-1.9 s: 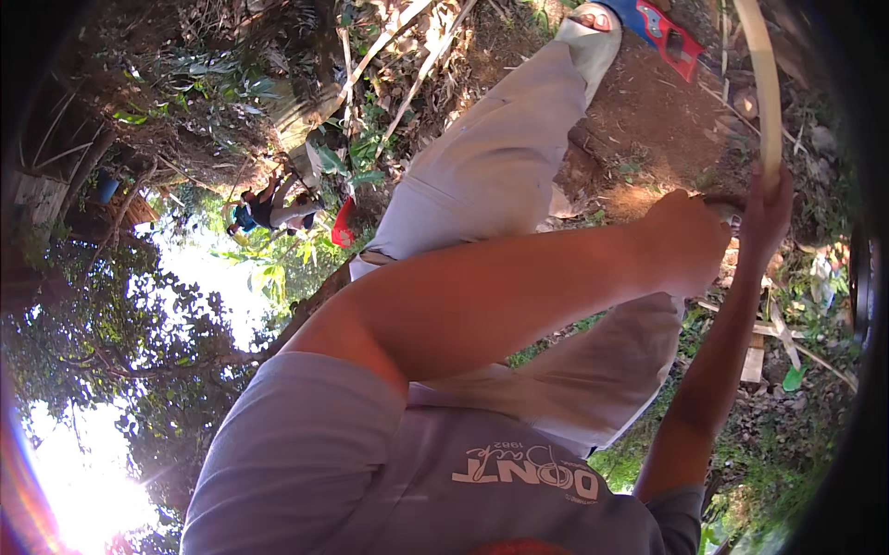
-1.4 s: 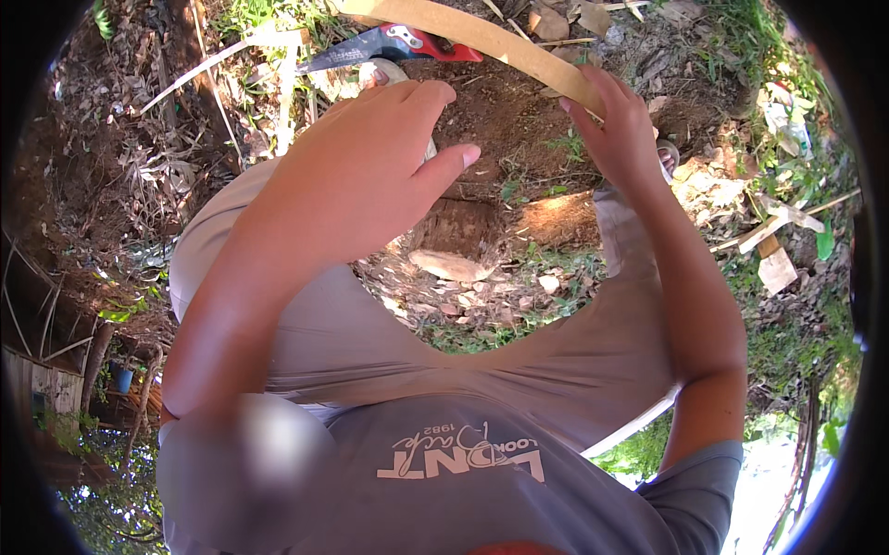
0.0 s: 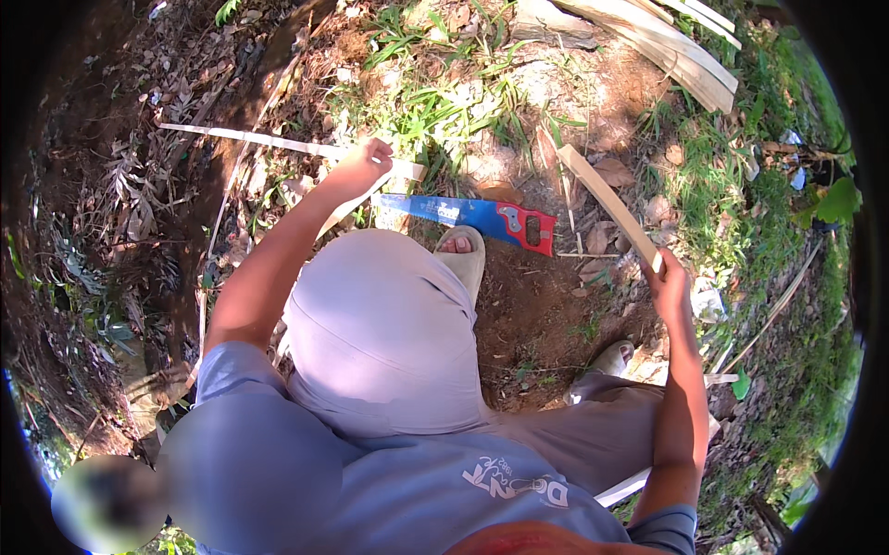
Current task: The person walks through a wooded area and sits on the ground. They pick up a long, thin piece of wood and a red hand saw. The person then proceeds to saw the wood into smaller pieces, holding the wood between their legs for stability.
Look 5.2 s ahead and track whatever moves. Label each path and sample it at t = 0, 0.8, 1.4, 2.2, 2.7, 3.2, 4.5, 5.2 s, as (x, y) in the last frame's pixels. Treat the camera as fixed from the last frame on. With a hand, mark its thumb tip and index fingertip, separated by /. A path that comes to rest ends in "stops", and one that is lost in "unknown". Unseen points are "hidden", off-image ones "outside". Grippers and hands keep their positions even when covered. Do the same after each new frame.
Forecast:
shorter tan bamboo slat: (611, 204) (633, 197) (602, 220) (596, 214) (607, 202) (562, 205) (508, 243) (490, 238)
longer pale bamboo slat: (354, 198) (371, 167) (417, 178) (411, 216) (440, 211) (430, 207) (429, 203) (463, 224)
left hand: (392, 167)/(386, 158) (418, 184)/(419, 174) (514, 195)/(512, 163) (491, 292)/(490, 275) (524, 264)/(520, 245) (537, 234)/(530, 211) (493, 266)/(518, 230) (465, 243)/(479, 226)
right hand: (646, 265)/(654, 254) (656, 269)/(660, 258) (631, 287)/(642, 277) (629, 277)/(639, 261) (616, 283)/(624, 283) (580, 288)/(581, 288) (580, 293)/(573, 261) (573, 302)/(587, 259)

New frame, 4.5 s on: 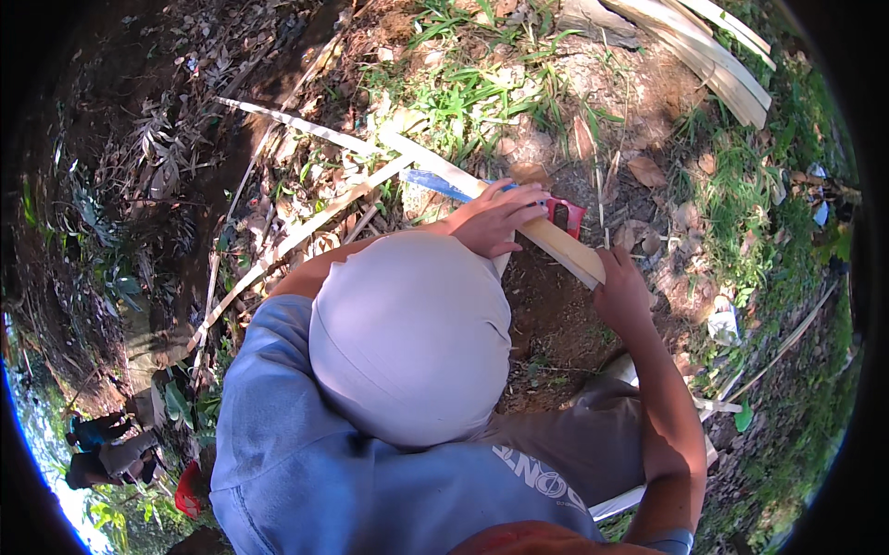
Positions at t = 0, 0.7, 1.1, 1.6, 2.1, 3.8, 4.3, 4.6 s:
shorter tan bamboo slat: (535, 226) (516, 220) (527, 227) (527, 225) (530, 226) (532, 234) (566, 218) (606, 222)
longer pale bamboo slat: (458, 178) (491, 205) (493, 201) (487, 199) (494, 201) (485, 199) (539, 210) (573, 211)
left hand: (517, 249)/(546, 212) (490, 225)/(506, 208) (501, 230)/(519, 210) (497, 224)/(516, 209) (500, 224)/(514, 208) (477, 217)/(498, 206) (488, 215)/(522, 193) (540, 169)/(572, 139)
right hand: (604, 285)/(599, 251) (596, 295)/(613, 252) (581, 286)/(593, 262) (581, 281)/(593, 264) (580, 287)/(593, 268) (576, 252)/(560, 272) (604, 233)/(599, 249) (658, 243)/(647, 260)

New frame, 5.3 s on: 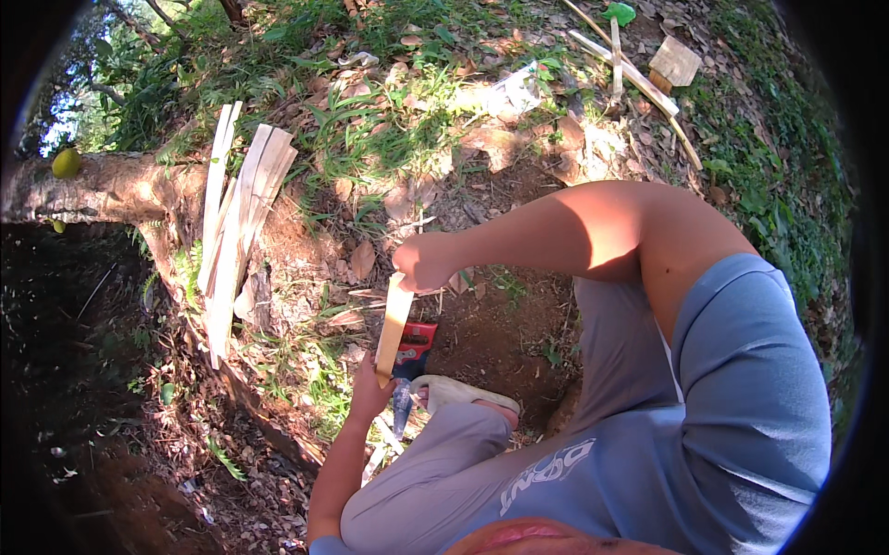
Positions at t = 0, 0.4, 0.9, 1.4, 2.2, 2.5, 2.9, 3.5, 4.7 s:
shorter tan bamboo slat: (393, 325) (398, 330) (402, 318) (403, 292) (405, 282) (386, 304) (374, 312) (271, 327) (340, 394)
longer pale bamboo slat: (389, 347) (389, 353) (393, 342) (397, 318) (352, 341) (326, 357) (311, 346) (237, 336) (292, 357)
left hand: (397, 383)/(368, 352) (401, 381)/(377, 367) (399, 375)/(383, 364) (400, 358)/(381, 352) (375, 333)/(364, 327) (356, 344)/(352, 340) (353, 338)/(335, 324) (307, 317)/(311, 320) (293, 346)/(290, 352)
right hand: (404, 287)/(430, 283) (405, 294)/(420, 284) (408, 282)/(420, 271) (411, 231)/(420, 234) (475, 187)/(475, 188) (458, 264)/(416, 221) (430, 296)/(400, 268) (391, 321)/(379, 292) (473, 299)/(466, 279)

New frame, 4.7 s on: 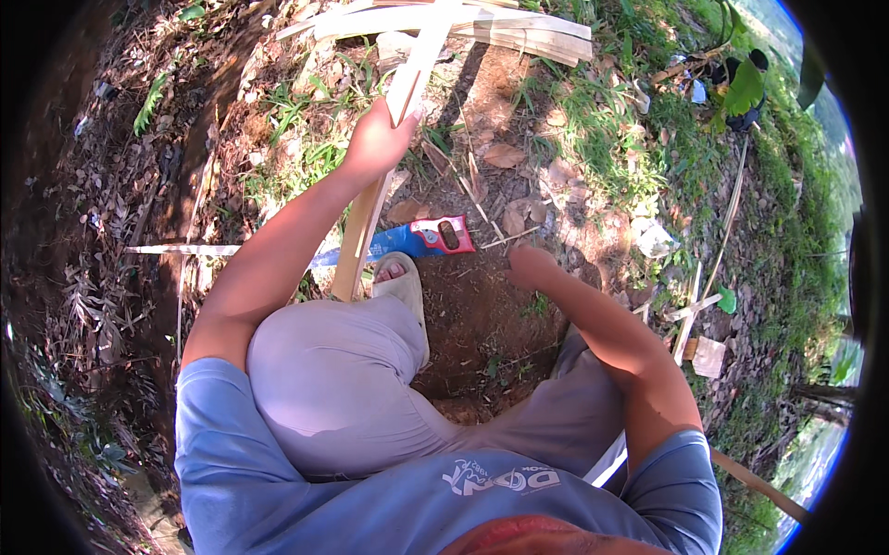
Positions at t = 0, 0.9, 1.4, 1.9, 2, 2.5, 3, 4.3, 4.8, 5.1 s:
hand saw with red handle and blue blade: (400, 241) (381, 240) (496, 207) (525, 215) (476, 183) (392, 161) (377, 159) (525, 219) (534, 206) (523, 204)
shorter tan bamboo slat: (372, 187) (310, 238) (322, 234) (358, 209) (362, 208) (363, 199) (366, 203) (383, 205) (365, 263) (359, 260)
longer pale bamboo slat: (396, 118) (402, 121) (371, 162) (370, 198) (372, 198) (375, 188) (375, 195) (374, 212) (419, 240) (410, 240)
left hand: (416, 116)/(397, 114) (405, 145)/(391, 128) (369, 185)/(350, 179) (367, 219)/(346, 212) (371, 220)/(347, 214) (368, 214)/(342, 208) (374, 216)/(348, 212) (393, 218)/(367, 217) (398, 257)/(387, 255) (392, 255)/(374, 251)
right hand: (505, 274)/(515, 259) (409, 227)/(413, 233) (546, 222)/(544, 243) (571, 273)/(586, 265) (520, 222)/(533, 190) (420, 184)/(417, 173) (403, 172)/(399, 161) (601, 284)/(589, 246) (571, 235)/(569, 217) (561, 237)/(560, 218)

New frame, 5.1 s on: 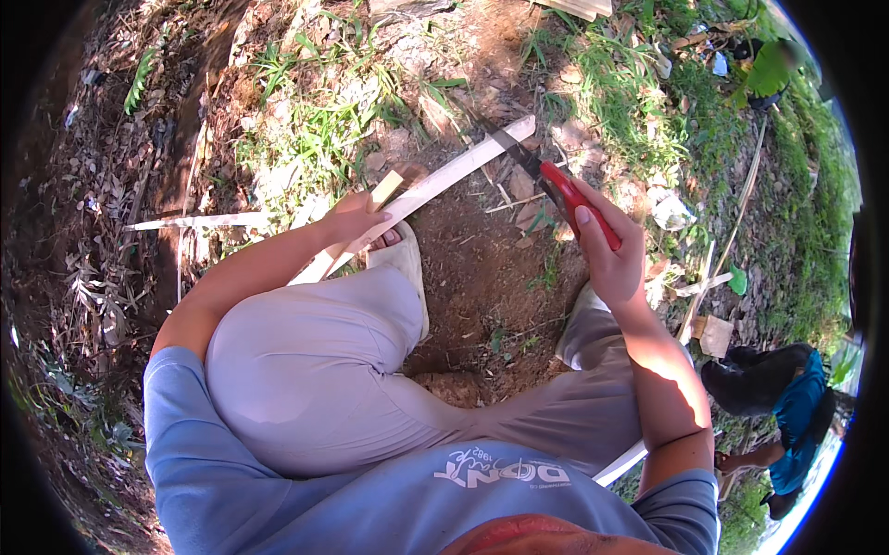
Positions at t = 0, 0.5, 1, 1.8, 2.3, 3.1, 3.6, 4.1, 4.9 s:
hand saw with red handle and blue blade: (536, 169) (545, 173) (541, 165) (606, 151) (586, 140) (701, 349) (711, 363) (719, 272) (619, 212)
shorter tan bamboo slat: (354, 225) (356, 202) (413, 96) (429, 107) stops
longer pale bamboo slat: (410, 203) (428, 207) (428, 207) (410, 225) (419, 204) (389, 160) (392, 180) (428, 197) (436, 198)
left hand: (390, 218)/(371, 214) (389, 186)/(373, 191) (409, 122)/(394, 114) (360, 266)/(358, 228) (369, 231)/(356, 199) (390, 184)/(355, 166) (391, 209)/(362, 195) (414, 229)/(402, 199) (432, 222)/(408, 202)
right hand: (578, 211)/(578, 188) (583, 206)/(579, 186) (596, 198)/(587, 180) (662, 187)/(647, 168) (616, 172)/(606, 158) (714, 404)/(721, 371) (726, 435)/(731, 393) (761, 331)/(754, 283) (653, 245)/(647, 221)

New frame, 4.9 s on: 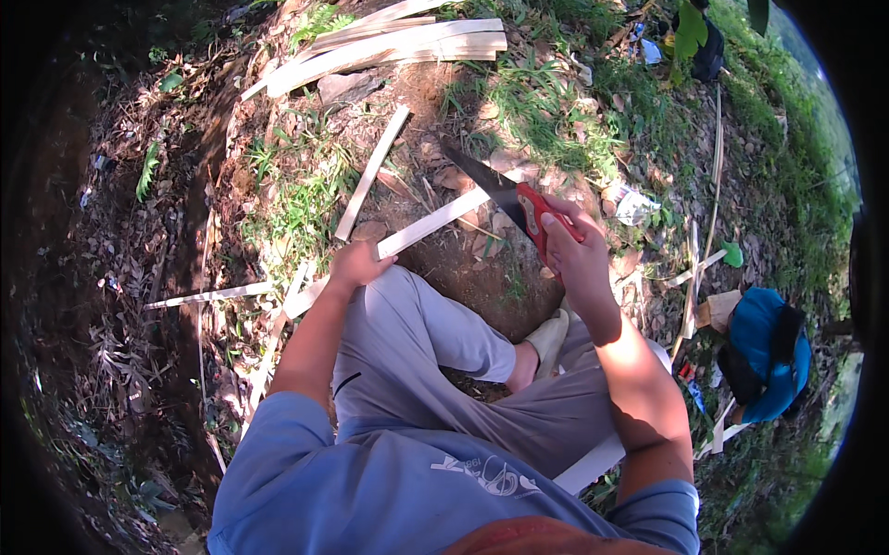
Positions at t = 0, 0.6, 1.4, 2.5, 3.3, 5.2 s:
hand saw with red handle and blue blade: (510, 200) (497, 199) (504, 184) (482, 204) (486, 204) (417, 194)
longer pale bamboo slat: (399, 241) (399, 244) (360, 227) (391, 226) stops
left hand: (395, 260)/(376, 248) (395, 260)/(372, 251) (361, 254)/(338, 262) (390, 257)/(370, 257) stops
right hand: (546, 216)/(543, 200) (536, 226)/(535, 207) (538, 211)/(536, 192) (532, 213)/(521, 200) (542, 208)/(531, 197) (452, 206)/(447, 194)

